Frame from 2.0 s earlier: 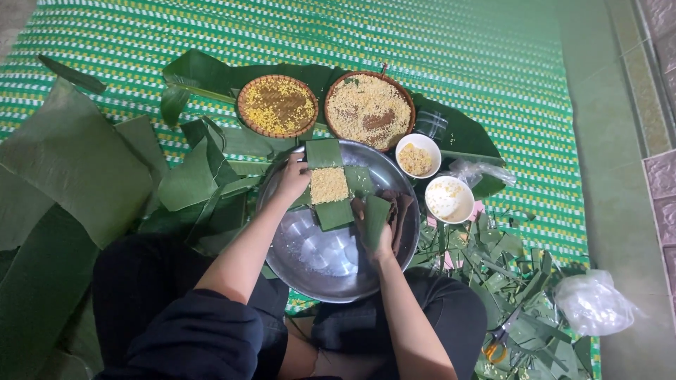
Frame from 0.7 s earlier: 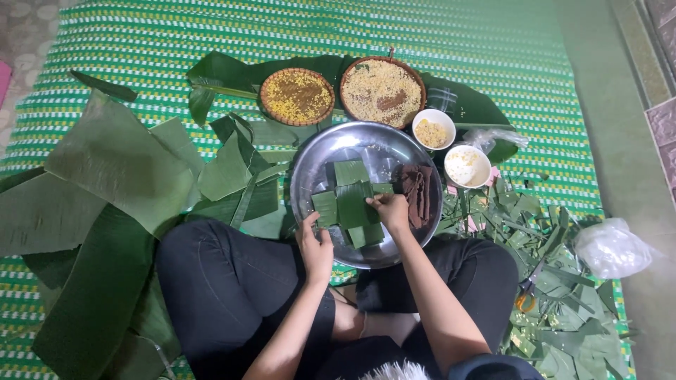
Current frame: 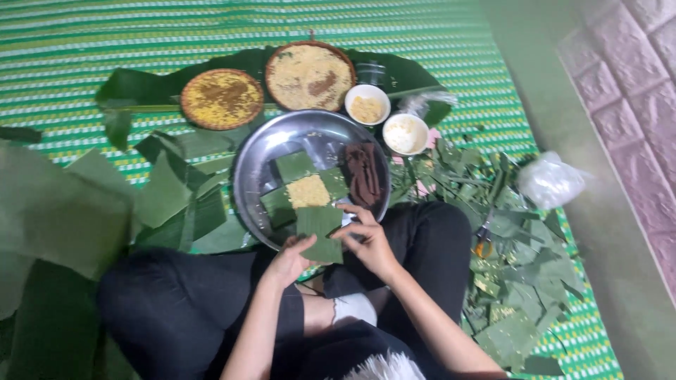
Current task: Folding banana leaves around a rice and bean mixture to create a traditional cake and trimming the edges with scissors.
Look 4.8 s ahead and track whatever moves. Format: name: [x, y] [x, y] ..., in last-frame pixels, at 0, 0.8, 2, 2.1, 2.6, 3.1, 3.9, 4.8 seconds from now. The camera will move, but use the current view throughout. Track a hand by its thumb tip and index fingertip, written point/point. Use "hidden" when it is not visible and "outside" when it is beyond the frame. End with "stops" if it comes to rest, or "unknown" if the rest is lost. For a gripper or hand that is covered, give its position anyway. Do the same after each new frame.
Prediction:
small banana leaf piece: [319, 232] [294, 218] [242, 222] [240, 224] [241, 223] [251, 226] [319, 243] [312, 244]
orange-handled scissors: [485, 232] [490, 237] [326, 285] [322, 283] [324, 282] [328, 276] [395, 257] [434, 244]
left hand: [318, 233]/[321, 233] [312, 228]/[304, 224] [271, 244]/[269, 225] [269, 244]/[267, 225] [269, 245]/[265, 223] [282, 246]/[280, 233] [335, 274]/[335, 261] [314, 269]/[311, 255]
right hand: [341, 237]/[332, 236] [487, 246]/[502, 251] [318, 313]/[330, 308] [317, 311]/[331, 308] [317, 306]/[331, 311] [321, 291]/[336, 306] [387, 240]/[386, 261] [408, 253]/[408, 245]

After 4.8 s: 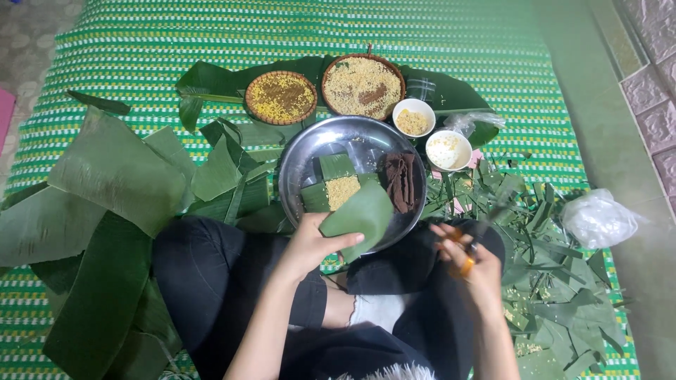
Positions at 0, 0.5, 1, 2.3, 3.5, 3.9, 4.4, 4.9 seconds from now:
small banana leaf piece: [359, 218] [378, 207] [335, 199] [344, 215] [383, 225] [488, 215] [508, 236] [347, 202]
orange-handled scissors: [474, 241] [372, 261] [429, 255] [399, 257] [422, 252] [517, 256] [583, 268] [379, 207]
left hand: [358, 241]/[356, 229] [340, 197]/[355, 215] [336, 211]/[334, 201] [344, 222]/[340, 209] [386, 230]/[377, 228] [488, 222]/[483, 212] [504, 239]/[495, 237] [307, 212]/[312, 210]
right hand: [447, 245]/[447, 239] [391, 248]/[394, 238] [406, 262]/[407, 261] [385, 275]/[407, 287] [409, 257]/[426, 283] [499, 260]/[503, 284] [549, 269]/[542, 275] [371, 209]/[377, 216]

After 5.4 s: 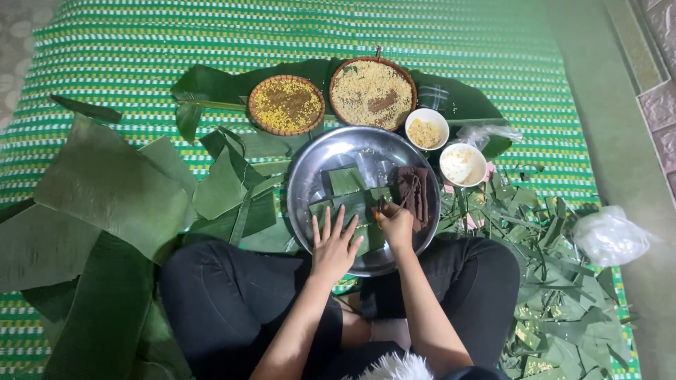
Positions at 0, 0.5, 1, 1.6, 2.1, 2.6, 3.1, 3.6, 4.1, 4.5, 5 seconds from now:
orange-handled scissors: [380, 211] [472, 210] [528, 296] [528, 283] stops
left hand: [362, 236]/[357, 218] [364, 240]/[358, 216] [382, 228]/[363, 198] [382, 239]/[368, 204] [363, 234]/[356, 203] [352, 229]/[346, 202] [350, 229]/[346, 199] [358, 229]/[349, 196] [360, 234]/[348, 197] [365, 236]/[350, 197] [366, 244]/[348, 203]
right hand: [375, 216]/[378, 215] [473, 208]/[467, 204] [528, 295]/[534, 296] [418, 215]/[416, 193] [359, 219]/[355, 194] [346, 220]/[356, 192] [344, 219]/[355, 190] [338, 219]/[352, 189] [344, 214]/[351, 190] [333, 224]/[349, 197] [336, 225]/[350, 197]

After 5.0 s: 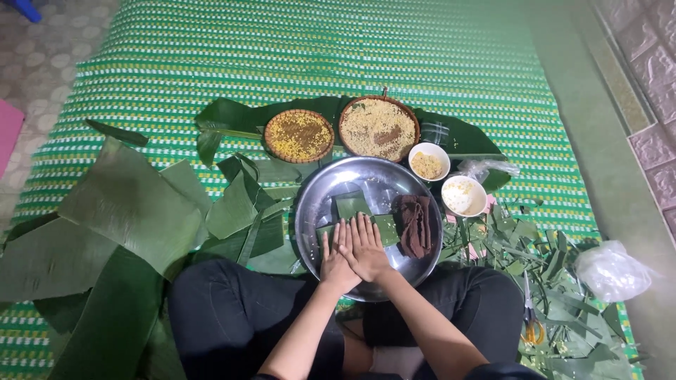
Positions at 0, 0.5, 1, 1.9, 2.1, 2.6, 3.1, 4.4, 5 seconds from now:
brown cloth: [414, 225] [414, 225] [414, 225] [414, 225] [414, 225] [414, 225] [414, 225] [414, 225] [531, 231]
left hand: [367, 268]/[350, 227] [335, 258]/[311, 220] [337, 253]/[314, 221] [339, 244]/[314, 220] [339, 242]/[315, 220] [340, 241]/[317, 221] [339, 239]/[317, 221] [366, 267]/[355, 237] [341, 271]/[338, 264]
right hand: [337, 248]/[352, 221] [337, 253]/[347, 223] [334, 259]/[343, 225] [334, 261]/[344, 224] [334, 261]/[344, 224] [335, 265]/[345, 225] [340, 267]/[347, 222] [385, 240]/[397, 216] [519, 248]/[530, 244]

